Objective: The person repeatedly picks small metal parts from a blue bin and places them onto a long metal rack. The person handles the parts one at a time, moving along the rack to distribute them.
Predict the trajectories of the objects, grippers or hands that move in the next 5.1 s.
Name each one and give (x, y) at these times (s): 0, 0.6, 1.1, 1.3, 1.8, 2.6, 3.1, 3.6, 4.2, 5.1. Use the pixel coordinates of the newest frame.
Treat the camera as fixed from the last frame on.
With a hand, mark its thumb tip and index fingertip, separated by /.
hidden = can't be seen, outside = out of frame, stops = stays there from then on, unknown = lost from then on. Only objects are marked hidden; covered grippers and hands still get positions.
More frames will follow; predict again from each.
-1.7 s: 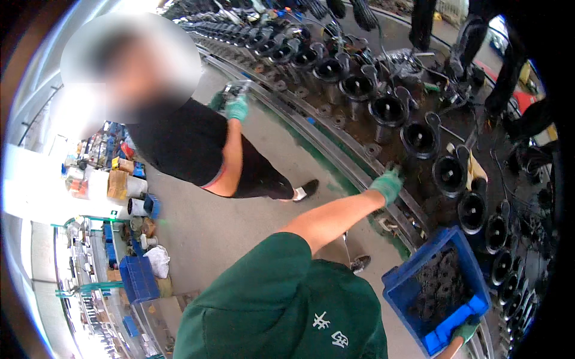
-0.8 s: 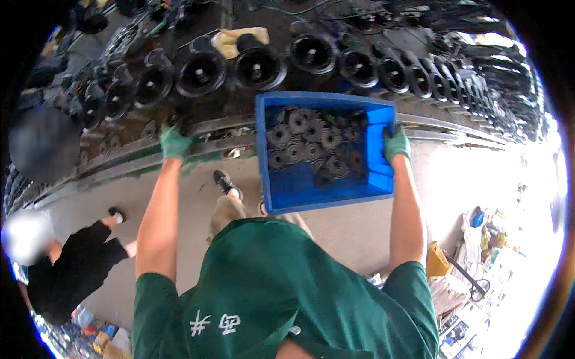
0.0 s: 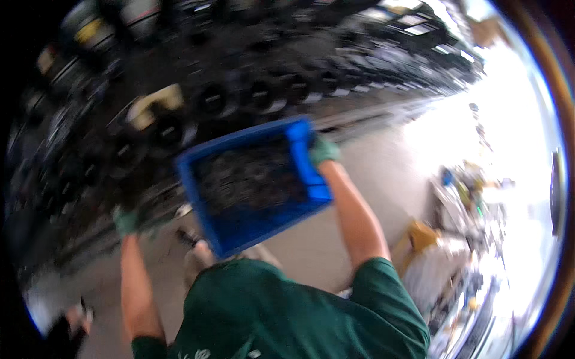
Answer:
blue plastic bin: (253, 184) (276, 172) (274, 174) (273, 173) (274, 174) (271, 185) (320, 158) (330, 145) (334, 139) (336, 141)
stack of metal flange plates: (122, 199) (124, 196) (151, 181) (154, 190) (192, 167) hidden hidden hidden hidden hidden
left hand: (136, 202)/(126, 193) (127, 204)/(118, 190) (154, 186)/(150, 173) (153, 190)/(148, 175) (195, 181)/(199, 167) (222, 212)/(197, 189) (279, 174)/(260, 151) (348, 153)/(351, 135) (339, 146)/(336, 141) (338, 161)/(335, 154)
right hand: (313, 142)/(315, 141) (328, 140)/(338, 133) (326, 139)/(336, 130) (324, 139)/(333, 133) (324, 139)/(335, 133) (326, 146)/(334, 142) (359, 128)/(365, 123) (373, 120)/(376, 117) stops

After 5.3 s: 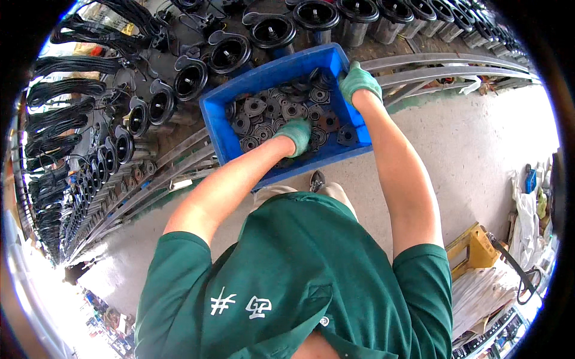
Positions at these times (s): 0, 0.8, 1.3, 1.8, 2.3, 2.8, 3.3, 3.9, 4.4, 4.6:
blue plastic bin: (285, 115) (284, 116) (289, 118) (304, 118) (317, 119) (315, 119) (314, 119) (311, 119) (304, 125) (291, 122)
stack of metal flange plates: hidden (314, 146) (317, 136) (187, 140) (183, 146) (177, 149) (179, 148) (196, 137) (220, 130) hidden
left hand: (304, 142)/(304, 131) (311, 150)/(320, 139) (310, 144)/(315, 134) (183, 149)/(182, 143) (178, 146)/(180, 140) (173, 149)/(174, 142) (176, 148)/(178, 144) (200, 137)/(192, 126) (225, 136)/(225, 122) (214, 139)/(207, 128)
right hand: (345, 76)/(356, 69) (344, 75)/(356, 69) (347, 74)/(359, 68) (355, 72)/(367, 67) (365, 75)/(380, 69) (363, 74)/(377, 69) (362, 75)/(375, 70) (358, 75)/(374, 70) (356, 76)/(367, 72) (346, 77)/(359, 74)

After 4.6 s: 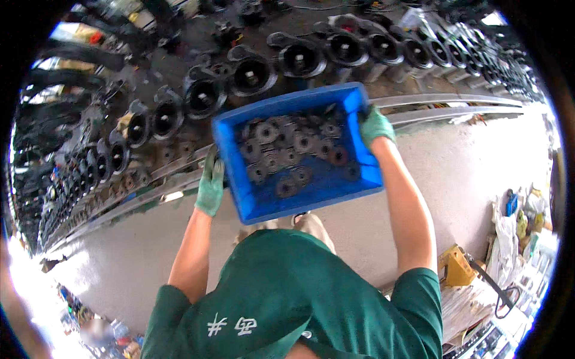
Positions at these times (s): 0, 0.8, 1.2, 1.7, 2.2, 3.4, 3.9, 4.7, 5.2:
blue plastic bin: (298, 151) (394, 131) (397, 123) (387, 120) (390, 119) (392, 120) (386, 125) stops
stack of metal flange plates: hidden hidden hidden hidden hidden (372, 137) (374, 117) (258, 129) (294, 120)
left hand: (222, 162)/(213, 148) (359, 142)/(338, 115) (357, 130)/(343, 99) (369, 124)/(371, 122) (358, 130)/(369, 123) (366, 141)/(369, 132) (371, 113)/(370, 109) (256, 119)/(266, 121) (291, 110)/(288, 103)
right hand: (359, 114)/(370, 112) (439, 112)/(442, 108) (435, 99)/(441, 92) (433, 100)/(437, 92) (435, 101)/(437, 93) (435, 102)/(437, 93) (433, 101)/(438, 94) (439, 103)/(445, 99) (435, 101)/(439, 99)

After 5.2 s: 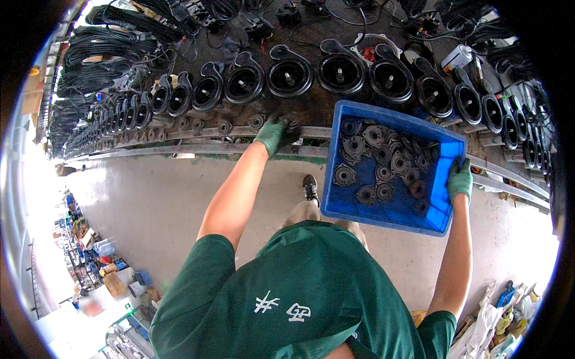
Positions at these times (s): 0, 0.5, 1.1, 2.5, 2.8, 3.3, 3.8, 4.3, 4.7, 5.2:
blue plastic bin: (393, 167) (396, 169) (398, 170) (470, 185) (477, 187) (463, 182) (472, 181) (474, 183) (469, 183) (466, 180)
stack of metal flange plates: (289, 128) (286, 117) (322, 119) hidden hidden hidden hidden hidden hidden hidden
stack of metal flange plates: hidden hidden hidden hidden hidden hidden hidden (452, 202) (465, 201) (444, 164)
left hand: (288, 118)/(291, 111) (293, 114)/(292, 107) (323, 122)/(326, 110) (452, 171)/(448, 149) (474, 166)/(473, 144) (454, 185)/(455, 184) (437, 185)/(434, 181) (449, 201)/(450, 199) (466, 206)/(465, 196) (436, 156)/(444, 154)
right hand: (454, 159)/(463, 160) (459, 165)/(470, 161) (459, 163)/(465, 163) (506, 178)/(512, 175) stops

